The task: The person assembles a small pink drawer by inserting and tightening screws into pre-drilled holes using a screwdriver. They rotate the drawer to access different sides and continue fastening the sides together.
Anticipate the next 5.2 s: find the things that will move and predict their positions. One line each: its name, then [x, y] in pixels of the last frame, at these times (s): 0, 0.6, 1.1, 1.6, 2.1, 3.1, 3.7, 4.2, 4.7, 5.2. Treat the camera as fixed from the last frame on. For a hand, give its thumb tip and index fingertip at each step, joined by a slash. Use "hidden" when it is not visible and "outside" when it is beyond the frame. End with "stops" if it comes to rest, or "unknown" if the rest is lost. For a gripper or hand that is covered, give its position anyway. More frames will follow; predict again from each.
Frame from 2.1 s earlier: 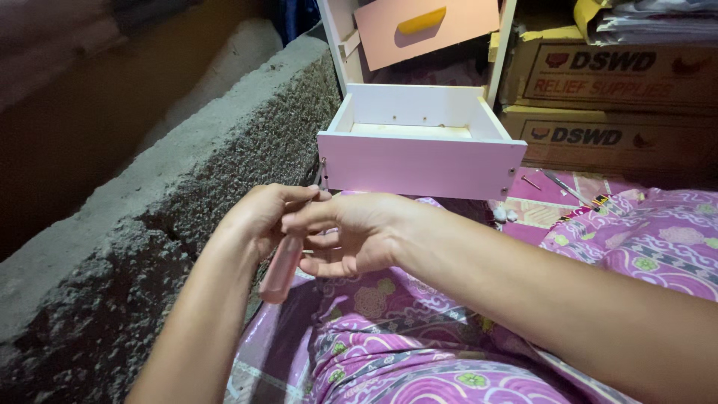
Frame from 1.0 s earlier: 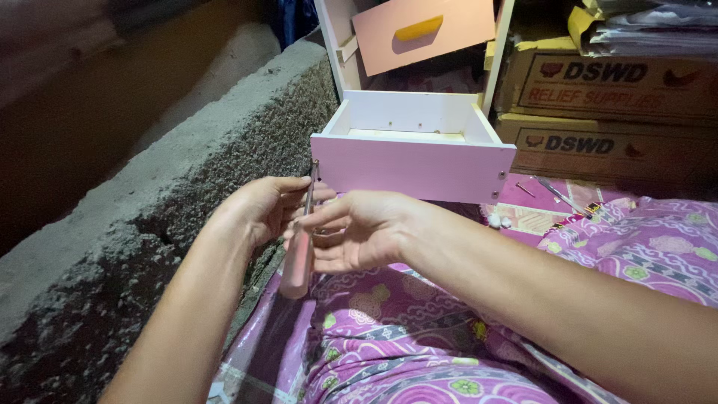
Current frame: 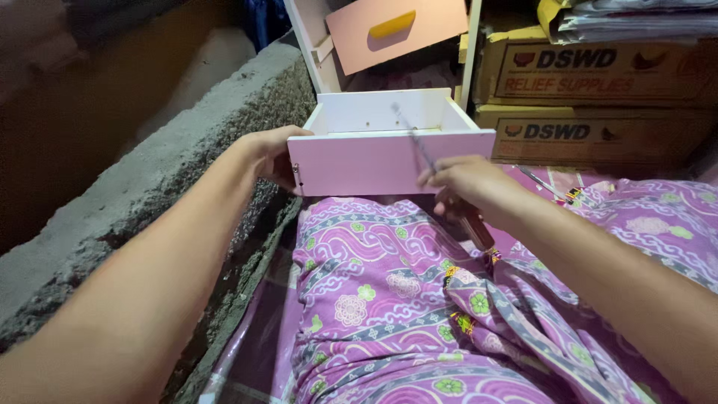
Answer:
small pink drawer: [388, 144] [401, 115] [404, 117] stops
screwdriver with translucent pink handle: [444, 185] [451, 143] [399, 198] [375, 218] [374, 221] [369, 224] [394, 192] [410, 170] [408, 170] [435, 131]
left hand: [318, 138]/[319, 164] [343, 114]/[349, 142] [349, 133]/[348, 144] [310, 142]/[318, 156] [354, 170]/[362, 176] [350, 172]/[359, 178] [328, 148]/[335, 150] [340, 144]/[330, 126] [343, 162]/[327, 123] [334, 160]/[330, 157]
right hand: [435, 181]/[422, 185] [442, 140]/[428, 139] [385, 173]/[371, 188] [362, 203]/[350, 214] [364, 210]/[359, 223] [357, 216]/[356, 225] [386, 173]/[388, 200] [408, 167]/[413, 183] [409, 171]/[414, 184] [428, 149]/[431, 144]

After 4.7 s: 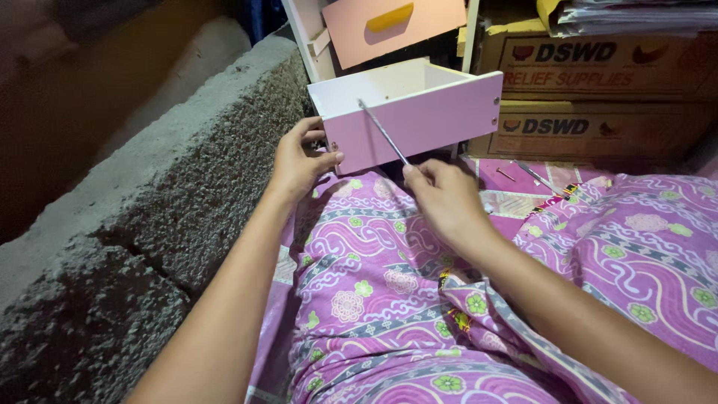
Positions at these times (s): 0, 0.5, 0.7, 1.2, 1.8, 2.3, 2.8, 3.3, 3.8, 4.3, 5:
small pink drawer: [404, 113] [401, 116] [401, 117] [397, 114] [398, 123] [399, 123] [395, 121] [396, 112] [389, 99] [407, 97] [416, 93]
screwdriver with translucent pink handle: [408, 166] [437, 126] [405, 148] [399, 127] [357, 89] [365, 138] [393, 118] [399, 93] [457, 93] [479, 113] [481, 107]
left hand: [343, 157]/[327, 117] [333, 155]/[329, 152] [332, 156]/[329, 153] [340, 120]/[336, 111] [348, 150]/[332, 134] [347, 147]/[329, 136] [302, 117]/[320, 140] [347, 100]/[334, 101] [384, 24]/[353, 31] [438, 71]/[398, 43] [412, 57]/[388, 60]
right hand: [410, 166]/[414, 180] [429, 144]/[432, 140] [408, 166]/[414, 151] [397, 129]/[403, 110] [359, 96]/[361, 87] [365, 140]/[365, 128] [392, 129]/[412, 135] [395, 106]/[400, 121] [458, 90]/[442, 116] [476, 115]/[459, 136] [483, 107]/[478, 144]

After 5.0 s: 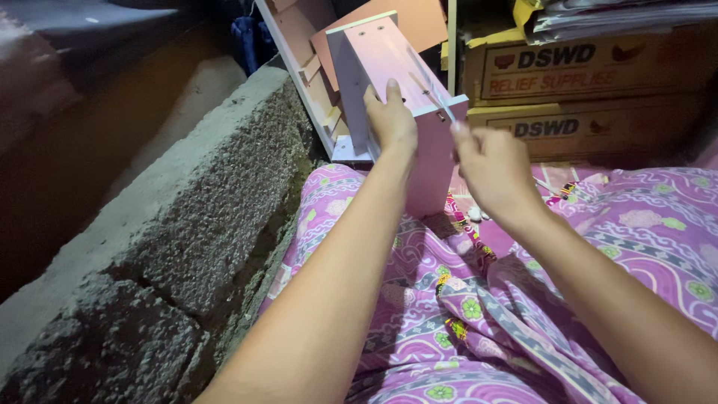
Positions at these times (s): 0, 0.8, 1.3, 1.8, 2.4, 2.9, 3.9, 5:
small pink drawer: [398, 112] [391, 117] [388, 105] [382, 107] [385, 106] [387, 103] [381, 109] [382, 107]
screwdriver with translucent pink handle: [455, 123] [471, 108] [439, 114] [433, 111] [392, 133] [403, 120] [412, 121] [397, 147]
left hand: [390, 80]/[369, 84] [395, 114]/[368, 113] [380, 97]/[362, 83] [372, 103]/[353, 90] [358, 100]/[354, 104] [371, 103]/[365, 108] [364, 106]/[362, 107] [368, 110]/[361, 98]
right hand: [456, 123]/[458, 157] [465, 113]/[469, 140] [423, 114]/[434, 133] [422, 117]/[439, 129] [390, 129]/[405, 155] [403, 123]/[412, 160] [417, 128]/[419, 143] [400, 152]/[403, 168]

